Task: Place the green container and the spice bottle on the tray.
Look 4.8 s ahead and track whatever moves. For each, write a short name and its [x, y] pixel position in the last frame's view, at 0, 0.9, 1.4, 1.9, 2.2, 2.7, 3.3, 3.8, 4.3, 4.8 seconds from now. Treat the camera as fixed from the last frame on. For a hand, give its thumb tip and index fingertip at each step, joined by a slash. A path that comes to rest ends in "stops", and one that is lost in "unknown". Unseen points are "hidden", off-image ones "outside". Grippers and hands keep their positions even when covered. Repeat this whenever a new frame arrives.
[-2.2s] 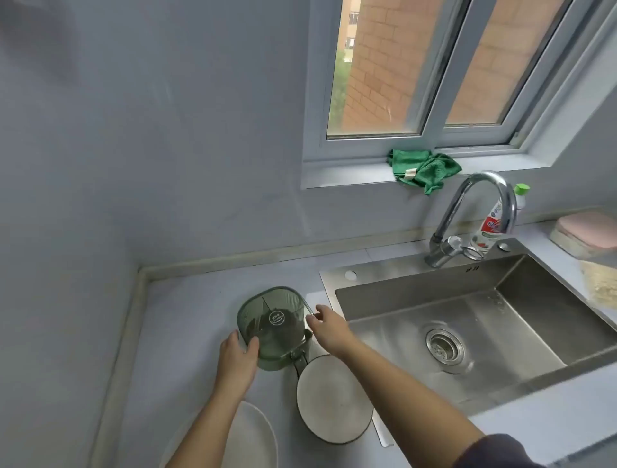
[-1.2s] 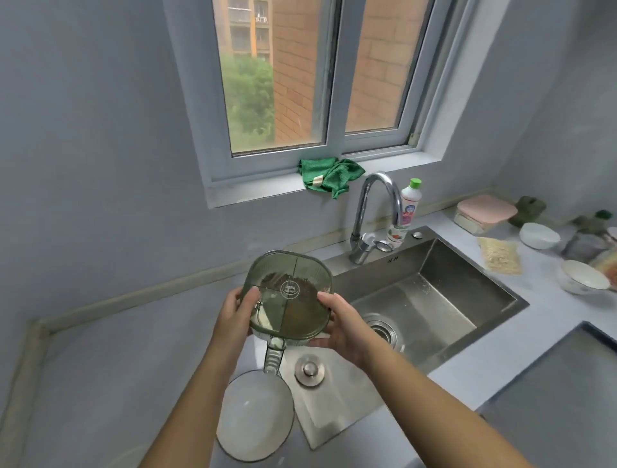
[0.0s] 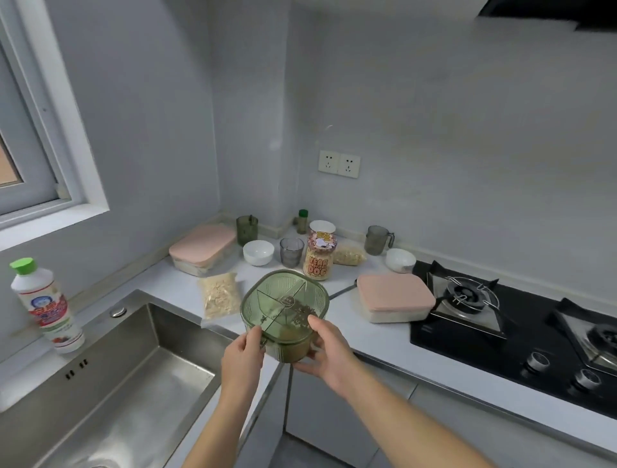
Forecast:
green lidded seasoning container: [284, 314] [267, 175] [285, 160] [282, 166] [279, 162] [299, 171] [537, 242] outside outside outside
green-capped spice bottle: [303, 222] [303, 222] [304, 217] [301, 220] [305, 204] [351, 211] [516, 295] outside outside outside
left hand: [259, 327]/[257, 352] [244, 210]/[244, 225] [258, 199]/[260, 212] [256, 198]/[257, 214] [250, 198]/[255, 210] [269, 204]/[268, 224] [418, 272]/[423, 294] outside outside outside
right hand: [306, 319]/[304, 322] [316, 209]/[316, 206] [302, 215]/[305, 206] [300, 217]/[302, 211] [301, 201]/[305, 192] [347, 203]/[353, 196] [514, 288]/[527, 275] outside outside outside

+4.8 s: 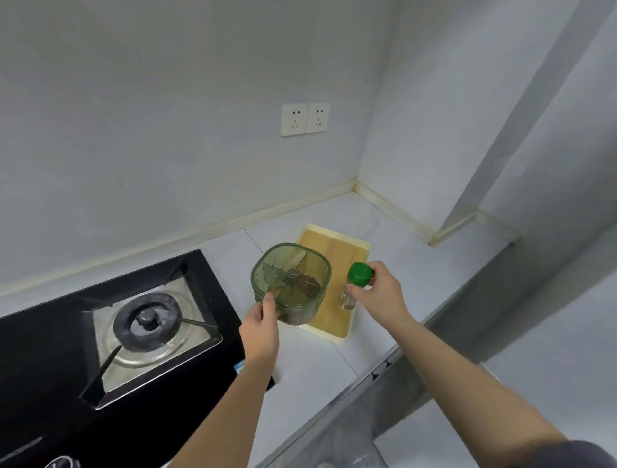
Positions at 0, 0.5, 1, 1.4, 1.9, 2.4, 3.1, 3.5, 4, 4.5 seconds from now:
green lidded seasoning container: [291, 282] [351, 237] [358, 222] [364, 216] [356, 210] [356, 210] [356, 210] [356, 210] [356, 210] [290, 173]
green-capped spice bottle: [355, 286] [362, 249] [363, 236] [367, 237] [359, 237] [359, 237] [359, 237] [359, 237] [359, 237] [334, 219]
wooden tray with cream rim: [328, 282] [328, 282] [328, 282] [328, 282] [325, 281] [314, 272] [301, 252] [293, 240] [289, 236] [289, 235]
left hand: [267, 294]/[278, 317] [283, 292]/[295, 307] [280, 295]/[287, 309] [296, 302]/[283, 310] [299, 314]/[278, 309] [280, 305]/[242, 304] [258, 291]/[251, 282] [248, 274]/[242, 266] [242, 268]/[233, 259] [274, 237]/[274, 215]
right hand: [347, 286]/[359, 270] [353, 255]/[360, 242] [358, 242]/[361, 231] [361, 242]/[365, 231] [361, 272]/[363, 271] [353, 274]/[357, 266] [337, 263]/[344, 256] [327, 252]/[336, 245] [321, 249]/[330, 245] [325, 236]/[331, 233]

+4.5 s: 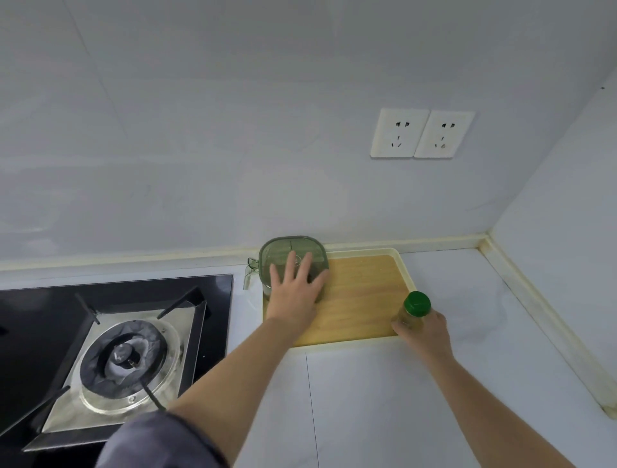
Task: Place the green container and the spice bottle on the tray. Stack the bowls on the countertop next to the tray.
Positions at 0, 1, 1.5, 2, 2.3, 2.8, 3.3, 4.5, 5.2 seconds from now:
green lidded seasoning container: [293, 264] [296, 265] [292, 267] [286, 279] [286, 279] hidden hidden hidden hidden
green-capped spice bottle: [412, 311] [427, 313] [427, 317] [427, 317] [427, 317] hidden hidden hidden hidden
left hand: [313, 299]/[325, 267] [292, 299]/[324, 265] [309, 306]/[315, 263] [226, 412]/[224, 366] outside unknown
right hand: [393, 322]/[407, 317] [412, 322]/[420, 317] [414, 335]/[442, 317] [309, 407]/[327, 367] outside unknown

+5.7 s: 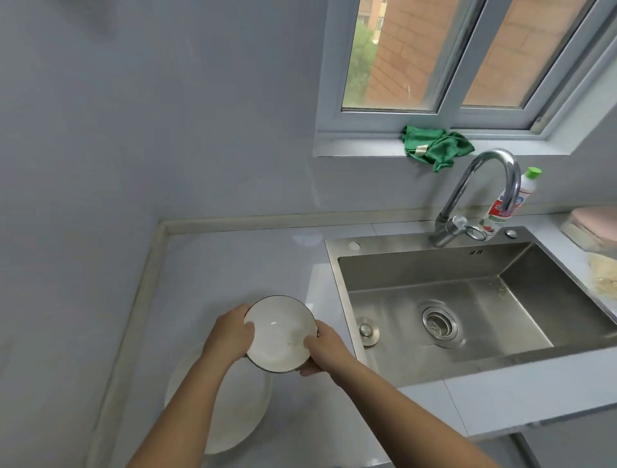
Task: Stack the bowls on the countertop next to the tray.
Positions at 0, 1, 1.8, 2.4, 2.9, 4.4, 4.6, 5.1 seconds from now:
white bowl with black rim: [280, 334] [214, 382] [216, 381] [417, 367] outside hidden hidden hidden
white plate: [222, 398] [222, 398] [223, 400] [398, 387] outside hidden hidden hidden
left hand: [244, 322]/[256, 312] [183, 369]/[190, 360] [192, 376]/[194, 378] [375, 353]/[367, 333] outside unknown
right hand: [314, 346]/[299, 330] [255, 386]/[239, 359] [250, 374]/[263, 364] [444, 372]/[439, 356] outside unknown

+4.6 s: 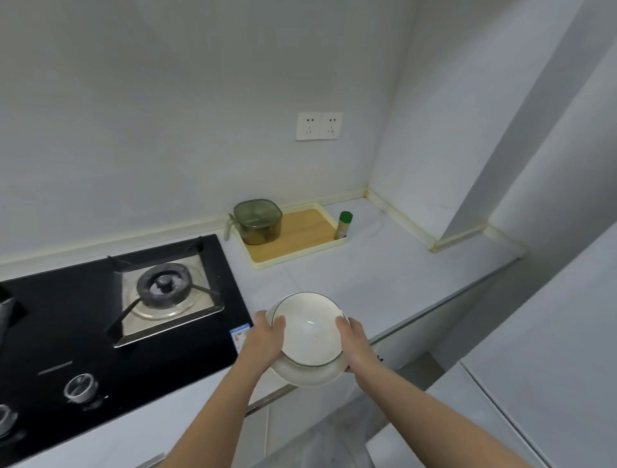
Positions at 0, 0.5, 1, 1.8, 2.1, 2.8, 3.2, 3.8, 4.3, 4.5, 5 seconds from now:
white bowl with black rim: [309, 329] [364, 294] [369, 275] [381, 247] [381, 226] [368, 201] stops
white plate: [308, 347] [361, 309] [366, 288] [377, 260] [378, 237] [366, 210] stops
left hand: [279, 315]/[269, 312] [341, 278]/[332, 286] [350, 263]/[342, 269] [350, 256]/[353, 254] [358, 241]/[354, 236] [357, 221]/[350, 213] [355, 217]/[349, 211] [358, 217]/[347, 215] [359, 234]/[366, 235] [315, 249]/[323, 250] [261, 259]/[246, 257]
right hand: [340, 317]/[344, 315] [388, 288]/[391, 295] [390, 274]/[386, 283] [398, 276]/[390, 269] [399, 249]/[392, 244] [385, 220]/[379, 218] [384, 216]/[377, 212] [381, 213]/[377, 209] [381, 219]/[378, 216] [363, 230]/[360, 230] [339, 237]/[338, 235]

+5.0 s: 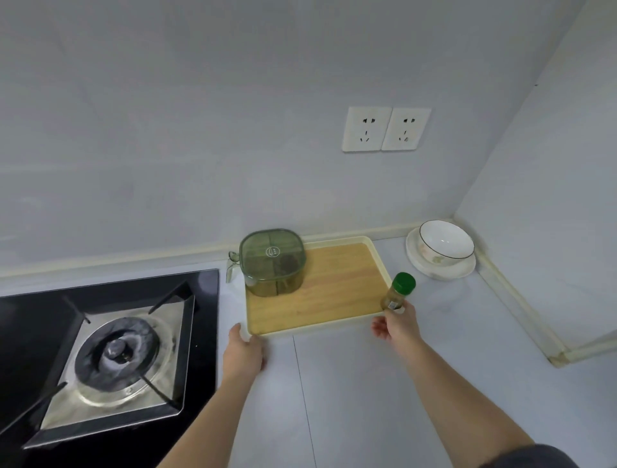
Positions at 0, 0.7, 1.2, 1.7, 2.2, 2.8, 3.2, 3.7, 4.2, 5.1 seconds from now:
wooden tray with cream rim: [316, 285] [335, 283] [350, 280] [358, 281] [358, 281] hidden hidden hidden hidden hidden
left hand: [254, 335]/[238, 322] [274, 337]/[284, 319] [290, 335]/[296, 315] [271, 340]/[270, 333] outside unknown
right hand: [387, 309]/[384, 304] [414, 306]/[411, 295] [429, 307]/[425, 294] [362, 319]/[358, 315] outside unknown

